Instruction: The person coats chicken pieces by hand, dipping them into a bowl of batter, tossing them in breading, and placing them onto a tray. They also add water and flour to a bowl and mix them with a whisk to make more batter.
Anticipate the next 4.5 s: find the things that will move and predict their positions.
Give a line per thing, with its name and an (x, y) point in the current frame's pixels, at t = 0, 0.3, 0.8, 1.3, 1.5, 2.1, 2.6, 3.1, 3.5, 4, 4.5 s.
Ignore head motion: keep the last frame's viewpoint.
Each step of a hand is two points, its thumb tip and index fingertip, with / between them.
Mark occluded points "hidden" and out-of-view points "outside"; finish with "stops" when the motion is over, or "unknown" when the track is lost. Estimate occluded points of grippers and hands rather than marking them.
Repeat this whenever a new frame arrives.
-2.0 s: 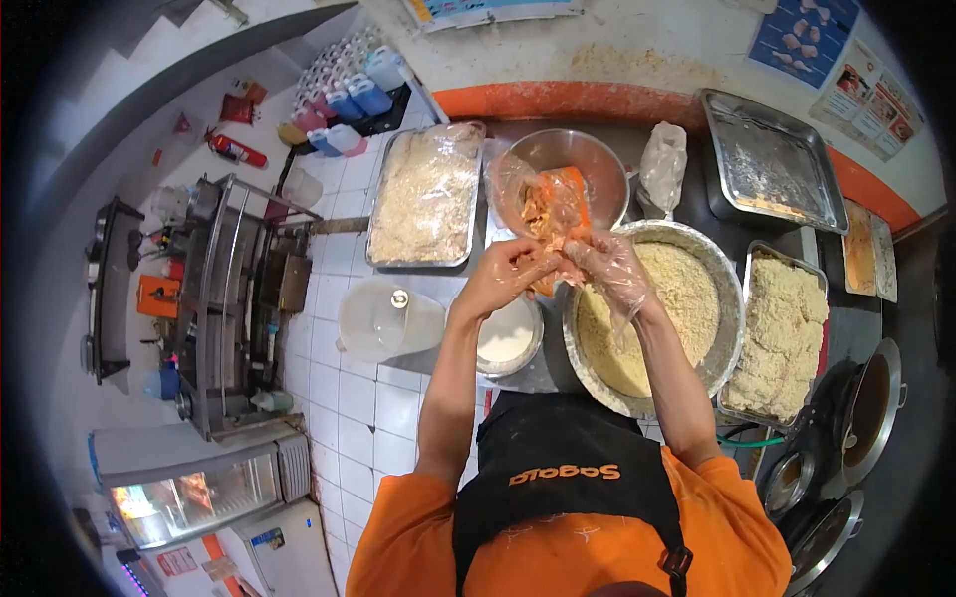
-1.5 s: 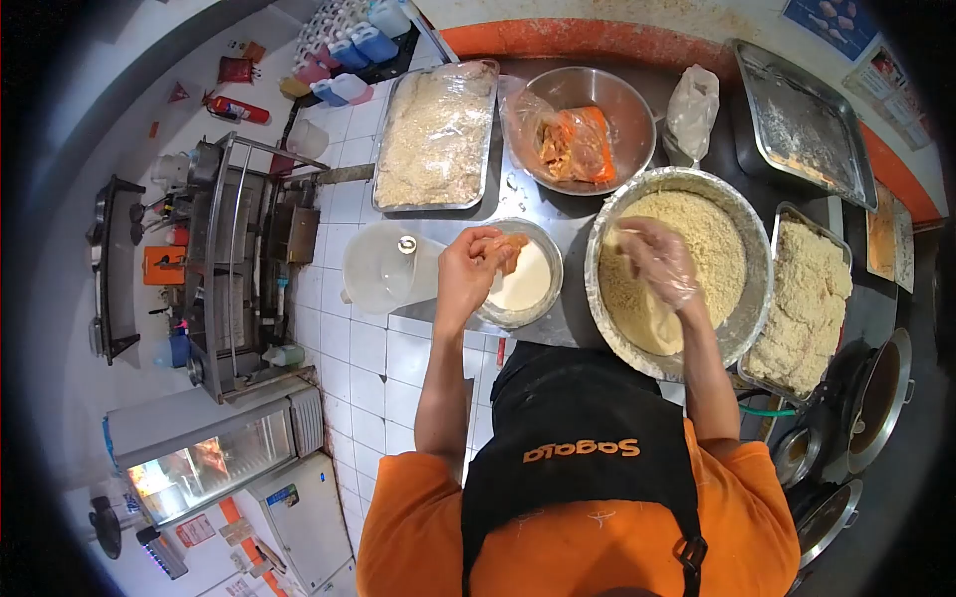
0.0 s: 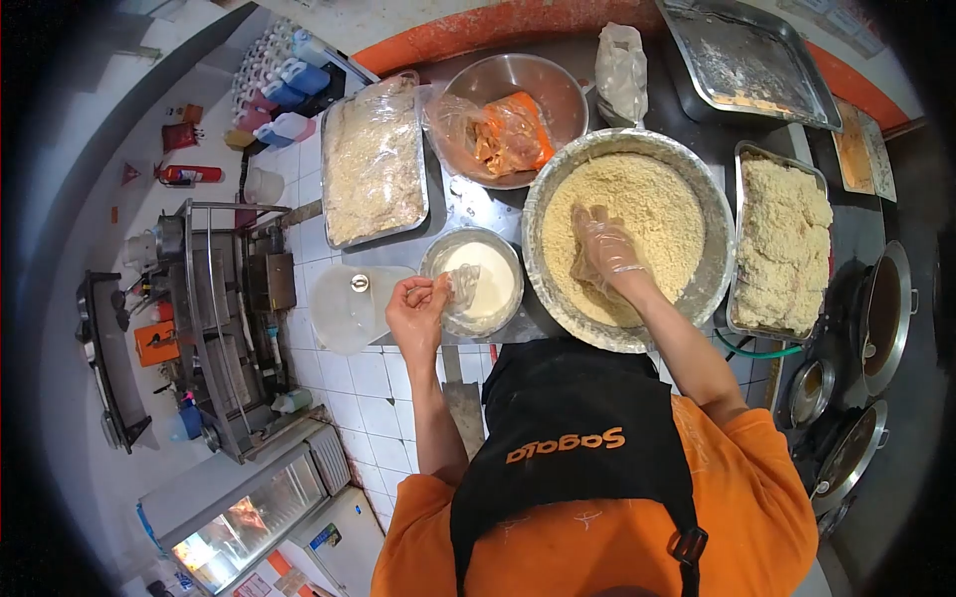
chicken piece: (460, 285) (470, 273) (597, 222) (610, 216) (616, 213) (635, 205) (632, 214) (629, 231) (626, 244) (631, 211) (795, 226)
left hand: (445, 282)/(430, 282) (469, 273)/(448, 266) (526, 235)/(515, 226) (467, 279)/(460, 277) (459, 284)/(456, 284) (461, 282)/(460, 281) (469, 279)/(467, 277) (472, 276)/(470, 275) (474, 277)/(473, 276) (471, 279)/(469, 277) (505, 236)/(501, 232)
right hand: (589, 247)/(584, 210) (612, 252)/(612, 247) (635, 239)/(650, 237) (619, 255)/(628, 240) (618, 236)/(615, 201) (616, 218)/(633, 204) (612, 277)/(638, 262) (633, 241)/(627, 197) (613, 227)/(636, 232) (662, 204)/(668, 205) (809, 216)/(807, 223)

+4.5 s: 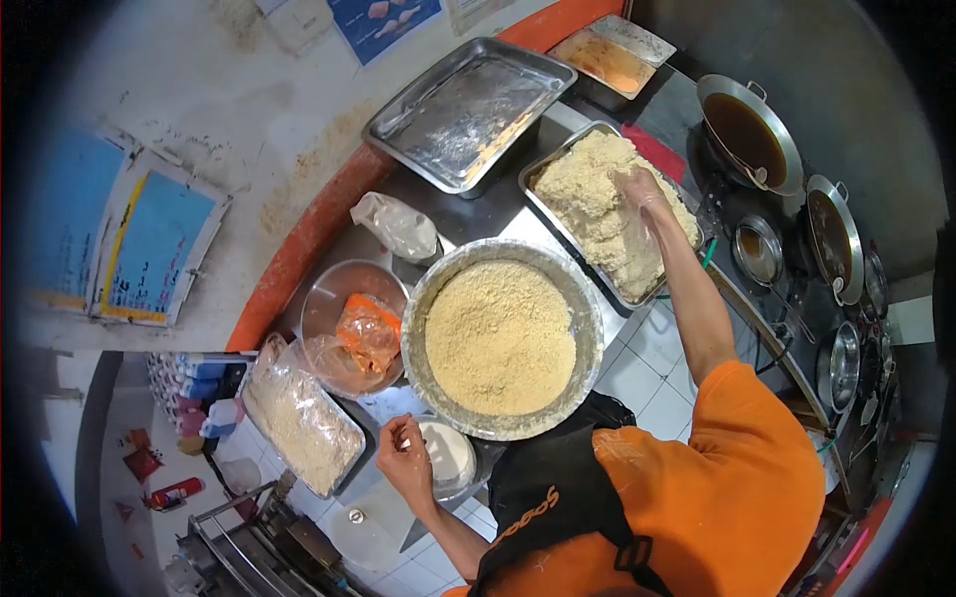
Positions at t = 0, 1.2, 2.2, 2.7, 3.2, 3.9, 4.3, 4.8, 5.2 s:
chicken piece: hidden hidden (367, 414) (402, 455) (431, 454) (418, 465) (413, 473) (466, 341) (470, 333)
left hand: (410, 421)/(407, 419) (352, 351)/(350, 353) (354, 431)/(351, 408) (399, 470)/(389, 459) (442, 456)/(431, 454) (418, 470)/(408, 470) (415, 475)/(401, 474) (455, 389)/(438, 390) (424, 431)/(418, 432)
right hand: (609, 169)/(615, 173) (556, 293)/(553, 271) (392, 391)/(381, 379) (415, 428)/(408, 416) (472, 349)/(467, 336) (505, 363)/(469, 342) (500, 386)/(461, 353) (520, 328)/(526, 314) (500, 363)/(507, 343)

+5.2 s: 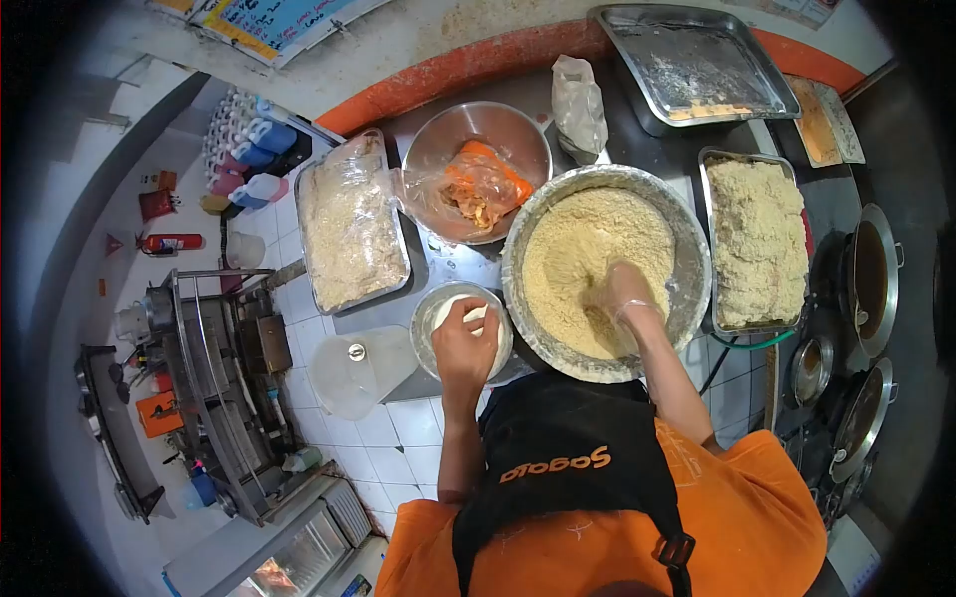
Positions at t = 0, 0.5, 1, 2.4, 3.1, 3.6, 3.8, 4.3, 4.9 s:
chicken piece: (595, 248) (605, 242) (615, 237) (639, 261) (677, 235) (780, 291) (769, 273) hidden hidden
chicken piece: hidden hidden hidden hidden hidden hidden hidden (460, 224) (432, 332)
left hand: (491, 309)/(482, 306) (481, 325)/(473, 320) (463, 332)/(455, 327) (467, 294)/(461, 287) (474, 209)/(475, 180) (468, 199)/(462, 192) (473, 199)/(463, 199) (455, 218)/(459, 221) (435, 332)/(428, 319)
right hand: (589, 292)/(606, 279) (608, 256)/(608, 227) (609, 255)/(620, 233) (623, 255)/(640, 251) (703, 227)/(690, 226) (793, 269)/(805, 277) (773, 250)/(799, 247) (691, 216)/(713, 185) (520, 297)/(514, 284)

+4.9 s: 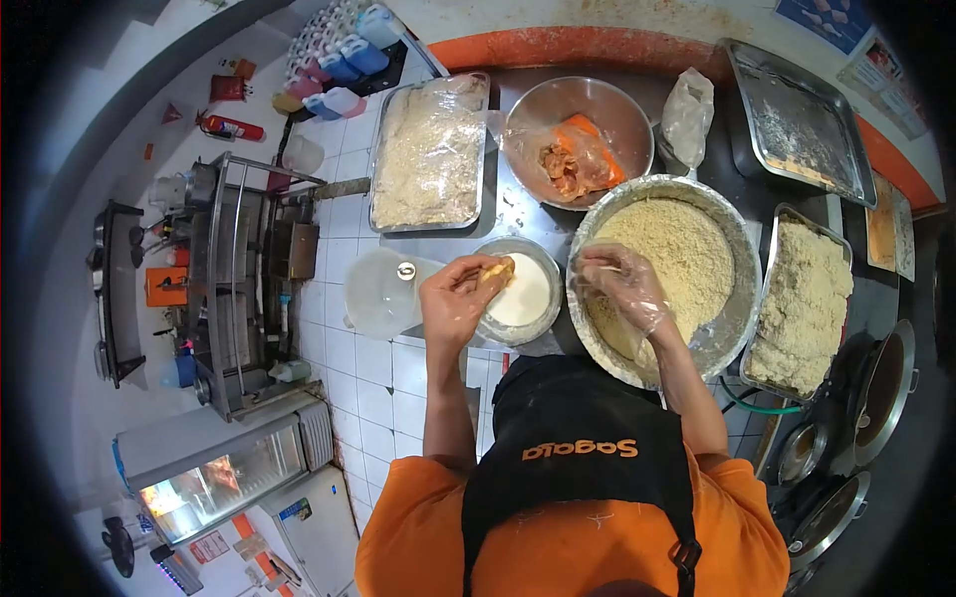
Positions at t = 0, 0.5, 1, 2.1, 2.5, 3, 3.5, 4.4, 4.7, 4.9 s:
chicken piece: (497, 273) (516, 293) (510, 289) (652, 256) (665, 255) (680, 255) (692, 255) (677, 257) stops
left hand: (500, 274)/(496, 260) (509, 298)/(503, 285) (501, 294)/(493, 282) (615, 279)/(604, 261) (594, 274)/(582, 262) (536, 285)/(527, 276) (517, 295)/(510, 291) (520, 292)/(512, 287) (531, 287)/(522, 279) (525, 278)/(519, 271)
right hand: (591, 270)/(587, 256) (666, 254)/(667, 238) (632, 295)/(635, 250) (674, 286)/(676, 285) (642, 304)/(655, 302) (667, 277)/(674, 237) (682, 258)/(694, 247) (637, 316)/(653, 303) (650, 280)/(660, 244) (674, 273)/(683, 261)

